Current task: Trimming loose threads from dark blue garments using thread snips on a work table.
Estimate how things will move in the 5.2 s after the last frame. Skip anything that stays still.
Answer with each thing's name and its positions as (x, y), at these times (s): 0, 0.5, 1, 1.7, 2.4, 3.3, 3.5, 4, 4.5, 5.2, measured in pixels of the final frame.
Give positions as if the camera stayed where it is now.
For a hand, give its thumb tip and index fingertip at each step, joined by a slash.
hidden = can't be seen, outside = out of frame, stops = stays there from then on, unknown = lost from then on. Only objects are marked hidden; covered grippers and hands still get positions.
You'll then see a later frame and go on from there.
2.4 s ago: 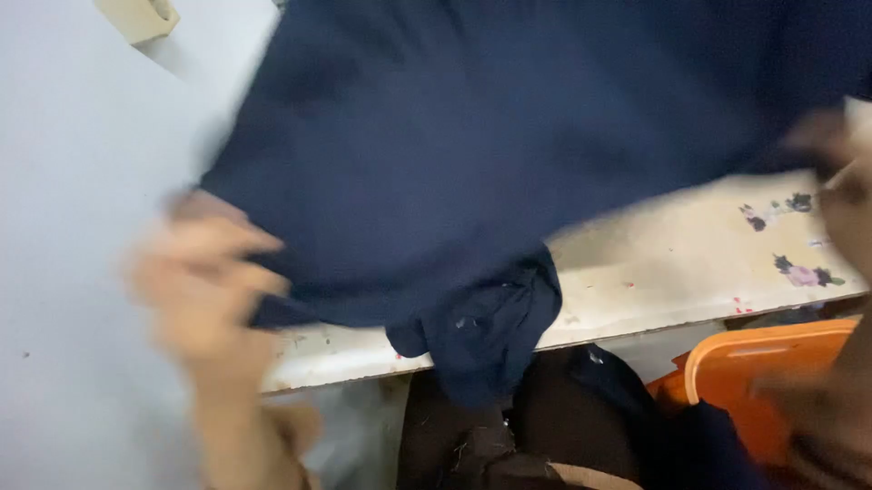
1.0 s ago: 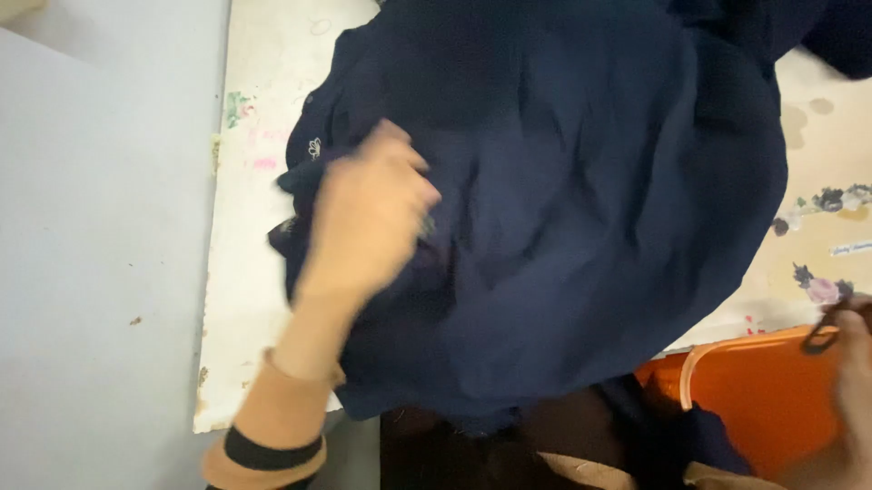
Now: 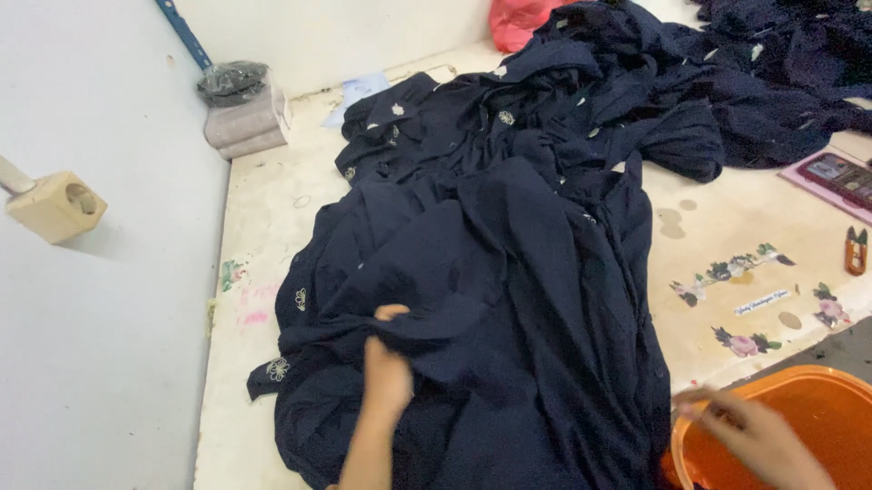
dark blue embroidered garment: (504, 333) (477, 319) (471, 304) (444, 291) (419, 314) (427, 287) (426, 288) (426, 286) (424, 285) (437, 304)
teal thread snips: hidden hidden hidden (488, 302) (453, 329) (459, 291) (461, 295) (472, 312) (481, 296) (477, 339)
left hand: (410, 336)/(408, 323) (264, 317)/(266, 315) (360, 318)/(380, 281) (411, 308)/(420, 335) (405, 303)/(424, 317) (418, 314)/(430, 319) (420, 315)/(430, 319) (429, 316)/(434, 318) (439, 328)/(449, 328) (438, 325)/(442, 327)
right hand: (684, 411)/(672, 411) (581, 189)/(609, 186) (516, 204)/(535, 228) (453, 321)/(471, 318) (417, 327)/(414, 331) (458, 290)/(445, 289) (463, 291)/(450, 295) (440, 312)/(444, 313) (449, 305)/(459, 324) (469, 310)/(473, 311)

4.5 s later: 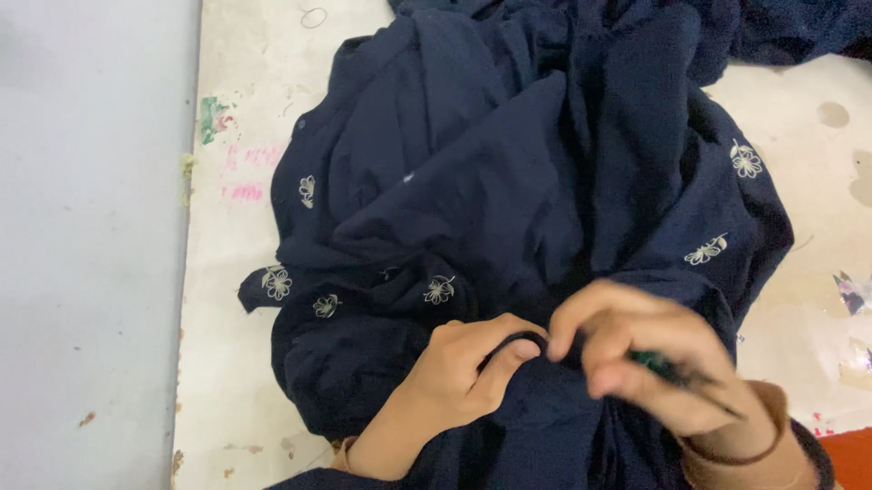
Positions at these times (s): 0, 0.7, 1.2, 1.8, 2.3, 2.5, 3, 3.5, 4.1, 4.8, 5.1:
dark blue embroidered garment: (525, 272) (525, 283) (520, 282) (525, 280) (541, 279) (542, 281) (527, 277) (534, 312) (566, 434) (585, 483) (606, 427)
teal thread snips: (668, 370) (582, 361) (656, 355) (617, 344) (649, 389) (695, 366) (566, 324) (696, 246) (695, 388) outside outside
left hand: (531, 343)/(545, 341) (521, 323)/(524, 322) (477, 323)/(516, 329) (521, 339)/(518, 336) (489, 312)/(503, 328) (487, 312)/(500, 335) (495, 317)/(508, 329) (552, 378)/(515, 382) outside/(426, 416) outside/(416, 463) outside/(424, 432)
right hand: (596, 370)/(594, 390) (578, 310)/(582, 311) (599, 323)/(589, 312) (539, 336)/(539, 336) (570, 365)/(564, 356) (630, 356)/(623, 322) (564, 317)/(565, 310) (596, 239)/(641, 216) outside outside outside/(641, 489)

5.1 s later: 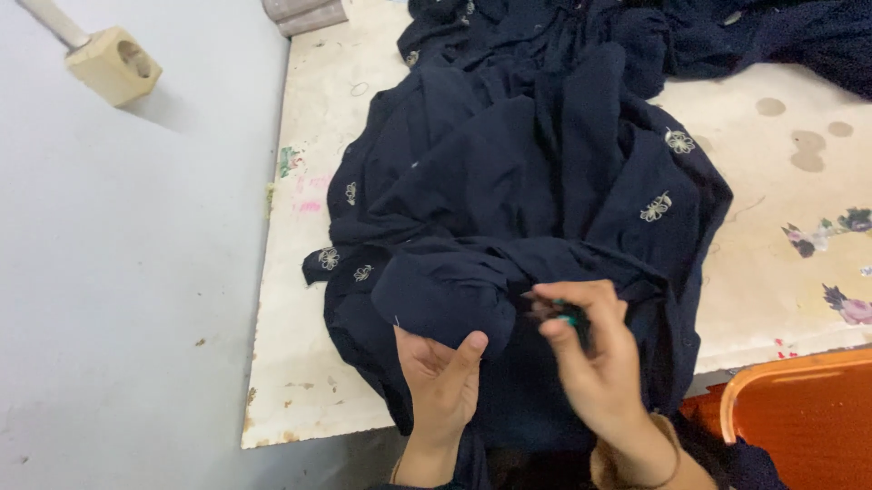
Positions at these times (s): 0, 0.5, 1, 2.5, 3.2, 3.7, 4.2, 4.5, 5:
dark blue embroidered garment: (518, 259) (521, 251) (499, 233) (480, 215) (481, 210) (477, 209) (482, 219) (490, 222) (492, 223)
teal thread snips: (559, 312) (670, 214) (493, 205) (507, 210) (495, 199) (488, 200) (567, 184) (513, 236) (458, 304)
left hand: (479, 334)/(412, 275) (465, 270)/(462, 270) (423, 208)/(447, 184) (446, 203)/(459, 211) (443, 208)/(455, 210) (448, 207)/(458, 215) (456, 236)/(458, 247) (439, 213)/(431, 197) (455, 219)/(458, 213)
right hand: (551, 318)/(542, 294) (594, 198)/(611, 168) (469, 213)/(487, 209) (467, 223)/(473, 227) (488, 191)/(478, 191) (480, 201)/(477, 197) (521, 186)/(536, 181) (475, 241)/(475, 220) (446, 288)/(436, 278)

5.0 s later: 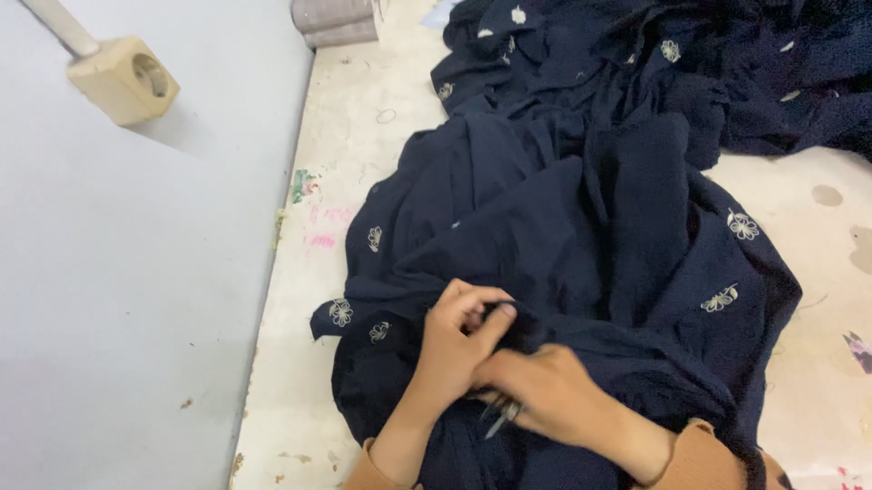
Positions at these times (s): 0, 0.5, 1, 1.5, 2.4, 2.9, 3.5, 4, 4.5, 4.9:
dark blue embroidered garment: (552, 320) (557, 316) (553, 316) (552, 312) (535, 336) (538, 336) (529, 333) (529, 326) (534, 315) (532, 323)
teal thread snips: (504, 414) (553, 324) (548, 346) (544, 326) (532, 344) (551, 311) (571, 287) (587, 293) (608, 302) (612, 305)
left hand: (507, 309)/(511, 301) (519, 310)/(515, 312) (522, 323)/(528, 313) (502, 294)/(506, 291) (503, 299)/(504, 288) (507, 299)/(505, 286) (497, 304)/(493, 269) (488, 301)/(503, 280) (487, 309)/(495, 279) (524, 348)/(514, 347)
right hand: (489, 389)/(479, 378) (510, 336)/(520, 321) (549, 330)/(502, 319) (534, 323)/(516, 300) (524, 323)/(513, 317) (519, 305)/(517, 283) (547, 289)/(555, 285) (650, 223)/(630, 234) (552, 293)/(557, 283) (603, 287)/(593, 312)

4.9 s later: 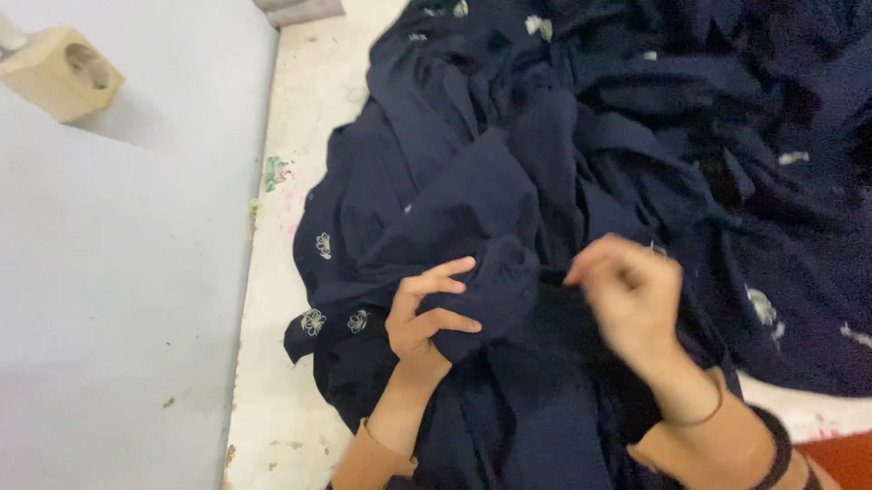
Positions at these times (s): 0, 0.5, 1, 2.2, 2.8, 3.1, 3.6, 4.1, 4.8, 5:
dark blue embroidered garment: (497, 299) (500, 302) (467, 307) (487, 286) (486, 280) (484, 278) (478, 255) (473, 242) stops
teal thread snips: (576, 276) (580, 281) (584, 286) (525, 281) (547, 285) (526, 253) (513, 240) (513, 262) (504, 244) (503, 241)
left hand: (490, 326)/(482, 325) (477, 300)/(500, 292) (410, 283)/(434, 247) (470, 283)/(478, 277) (456, 279)/(469, 272) (467, 263)/(470, 269) (469, 248)/(477, 255) (474, 256)/(481, 259) stops
right hand: (567, 258)/(559, 284) (456, 392)/(453, 383) (542, 259)/(539, 264) (500, 278)/(502, 270) (511, 274)/(513, 274) (488, 252)/(495, 266) (467, 250)/(472, 235) (484, 250)/(482, 253) (508, 239)/(500, 235) (505, 233)/(500, 237)

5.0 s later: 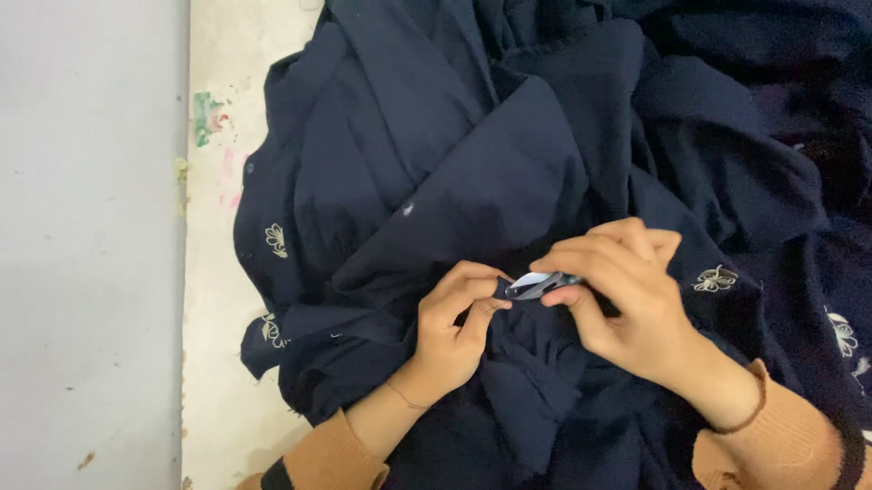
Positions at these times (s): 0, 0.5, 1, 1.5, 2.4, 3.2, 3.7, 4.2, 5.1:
dark blue embroidered garment: (497, 279) (517, 314) (528, 317) (511, 332) (498, 293) (516, 298) (498, 292) (497, 294) (508, 298)
teal thread snips: (545, 283) (618, 255) (790, 334) (629, 352) (606, 378) (617, 325) (561, 338) (559, 346) (656, 357)
left hand: (501, 290)/(511, 300) (583, 298)/(578, 319) (496, 354)/(469, 349) (518, 357)/(493, 326) (519, 373)/(520, 354) (527, 347)/(538, 351) (494, 344)/(519, 357) (496, 345)/(518, 355) (545, 400)/(547, 421)
right hand: (550, 273)/(540, 275) (567, 259)/(546, 259) (658, 294)/(681, 274) (555, 349)/(557, 333) (528, 370)/(527, 349) (557, 331)/(555, 339) (559, 360)/(541, 322) (550, 356)/(545, 338) (583, 344)/(582, 362)

